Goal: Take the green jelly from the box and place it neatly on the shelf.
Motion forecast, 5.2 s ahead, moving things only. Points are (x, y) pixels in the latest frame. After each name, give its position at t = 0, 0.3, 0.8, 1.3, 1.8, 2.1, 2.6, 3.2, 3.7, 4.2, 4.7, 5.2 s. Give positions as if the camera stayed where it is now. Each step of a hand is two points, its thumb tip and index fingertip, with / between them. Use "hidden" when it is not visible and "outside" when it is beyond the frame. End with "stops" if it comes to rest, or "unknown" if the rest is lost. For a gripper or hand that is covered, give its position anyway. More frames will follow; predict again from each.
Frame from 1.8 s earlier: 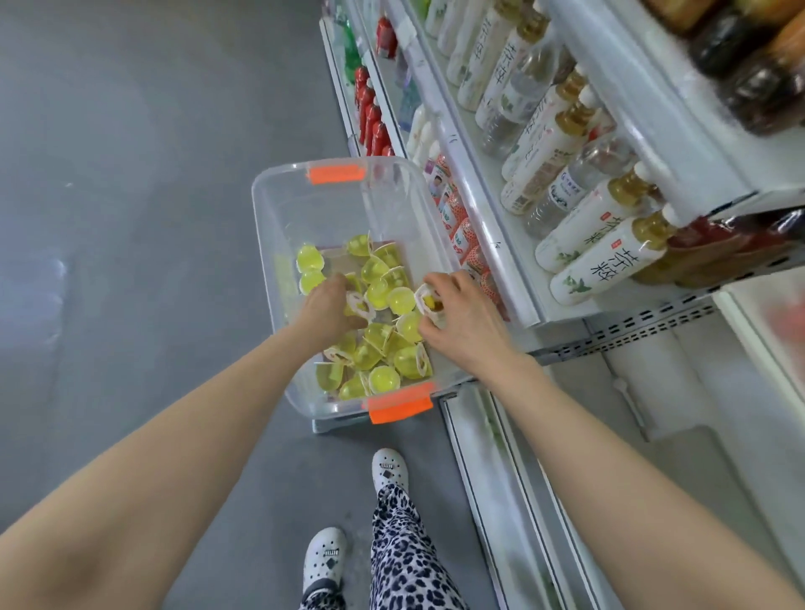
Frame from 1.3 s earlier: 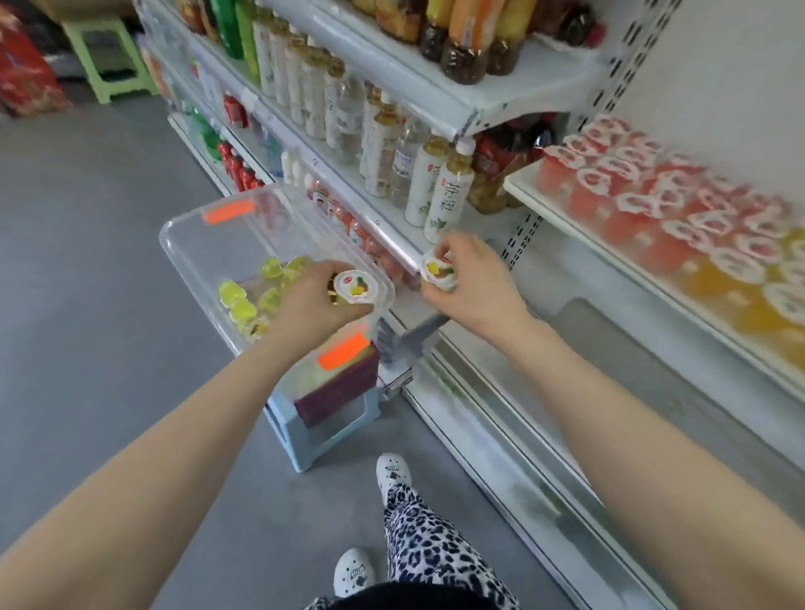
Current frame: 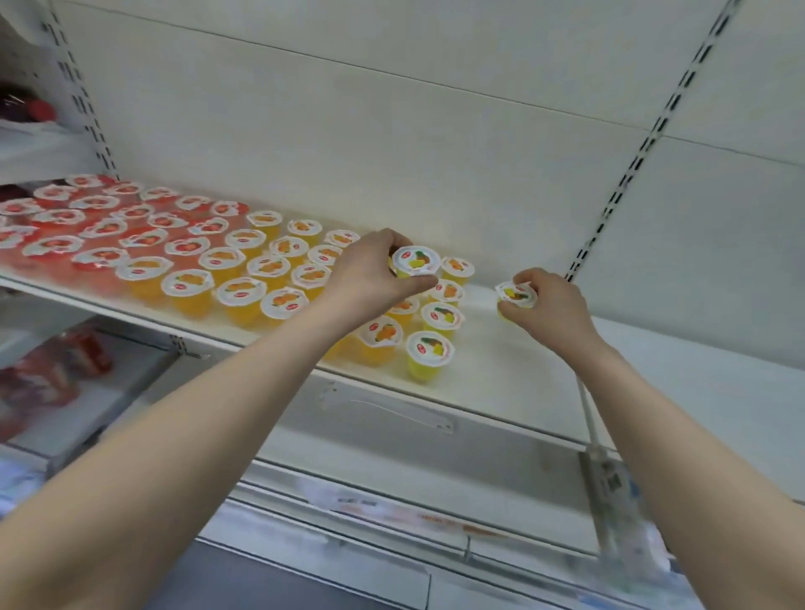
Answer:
green jelly cup: (516, 297) (504, 290) (498, 280) (488, 279) stops
green jelly cup: (415, 263) (423, 256) (465, 259) (489, 304) stops
left hand: (437, 277)/(411, 249) (441, 270)/(420, 241) (479, 275)/(462, 249) (501, 313)/(476, 286) (498, 297)/(475, 266) (417, 268)/(403, 241) (116, 293)/(114, 266) outside outside outside outside outside
right hand: (501, 305)/(515, 283) (489, 298)/(499, 280) (489, 295)/(495, 272) (513, 291)/(516, 266) (513, 279)/(516, 256) (472, 267)/(473, 240) (207, 299)/(219, 261) outside outside outside outside outside

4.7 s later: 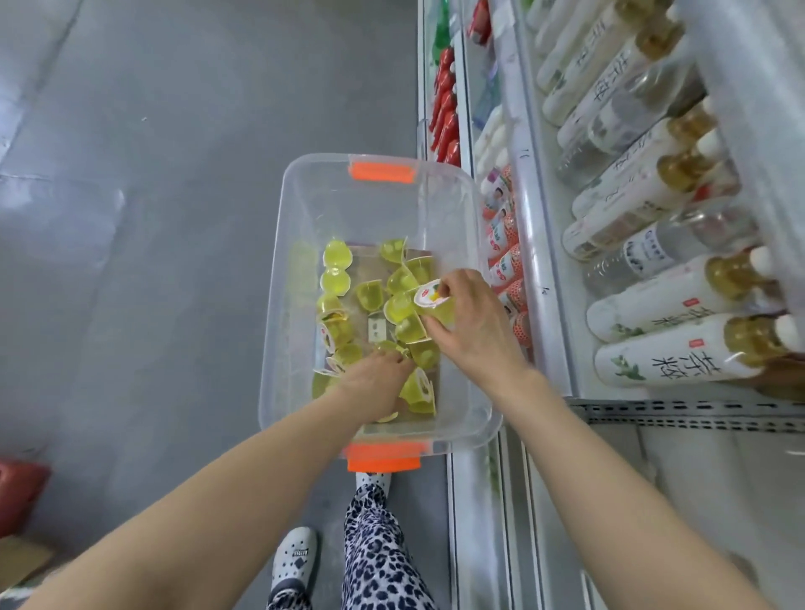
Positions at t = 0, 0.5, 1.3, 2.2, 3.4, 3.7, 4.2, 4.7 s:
green jelly cup: (431, 297) (438, 301) (541, 563) hidden hidden hidden hidden hidden
green jelly cup: hidden (413, 376) (401, 470) hidden hidden hidden hidden hidden
left hand: (406, 405)/(409, 365) (411, 391)/(407, 352) (413, 544)/(409, 466) unknown
right hand: (430, 316)/(444, 298) (435, 322)/(448, 301) (506, 530)/(563, 525) unknown

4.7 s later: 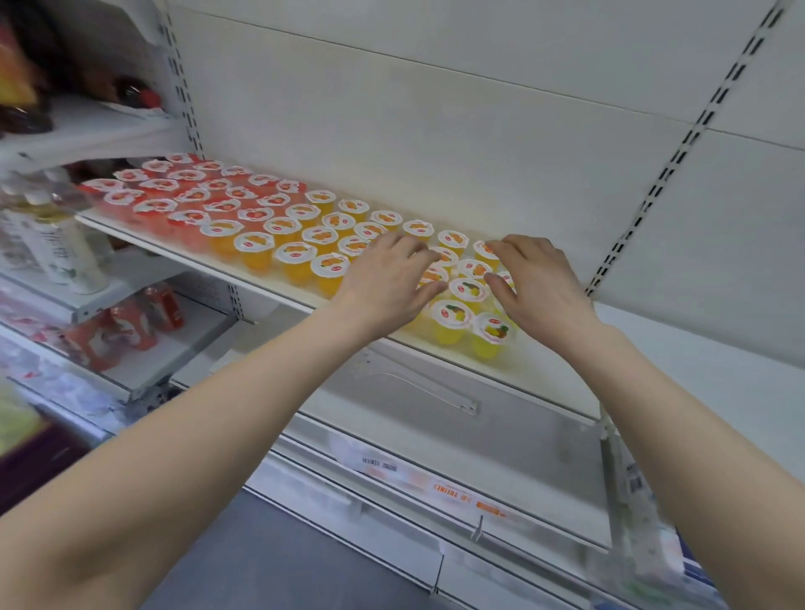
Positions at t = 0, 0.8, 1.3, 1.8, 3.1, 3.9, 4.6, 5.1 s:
left hand: (445, 283)/(428, 261) outside outside outside outside outside outside outside
right hand: (493, 276)/(494, 250) (77, 287)/(89, 256) outside outside outside outside outside outside

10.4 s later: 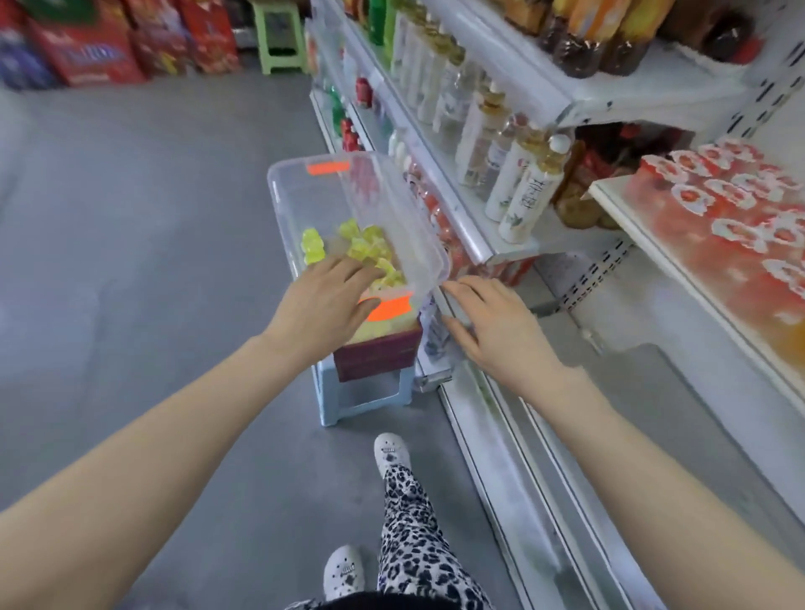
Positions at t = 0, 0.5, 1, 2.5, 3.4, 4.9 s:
green jelly cup: hidden hidden hidden (412, 199) outside hidden
green jelly cup: hidden hidden hidden (352, 235) outside hidden
left hand: (375, 299)/(374, 276) (332, 260)/(330, 245) (323, 264)/(325, 251) (368, 250)/(348, 223) outside unknown
right hand: (449, 316)/(451, 291) (383, 273)/(366, 264) (369, 294)/(350, 289) (401, 218)/(409, 190) outside outside

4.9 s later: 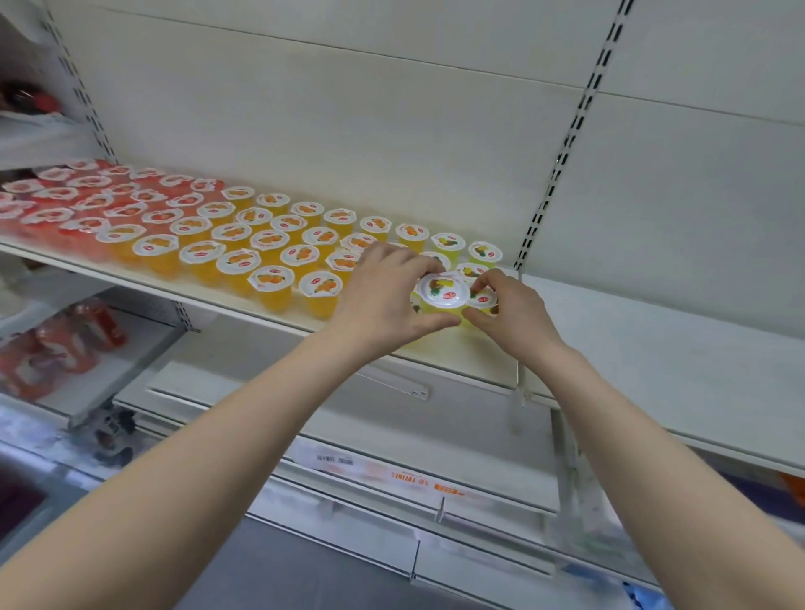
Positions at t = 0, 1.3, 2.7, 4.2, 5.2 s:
green jelly cup: (482, 299) (451, 295) hidden hidden hidden
left hand: (461, 320)/(439, 274) (215, 278)/(206, 257) outside outside outside
right hand: (465, 311)/(475, 294) (288, 264)/(301, 241) outside outside outside

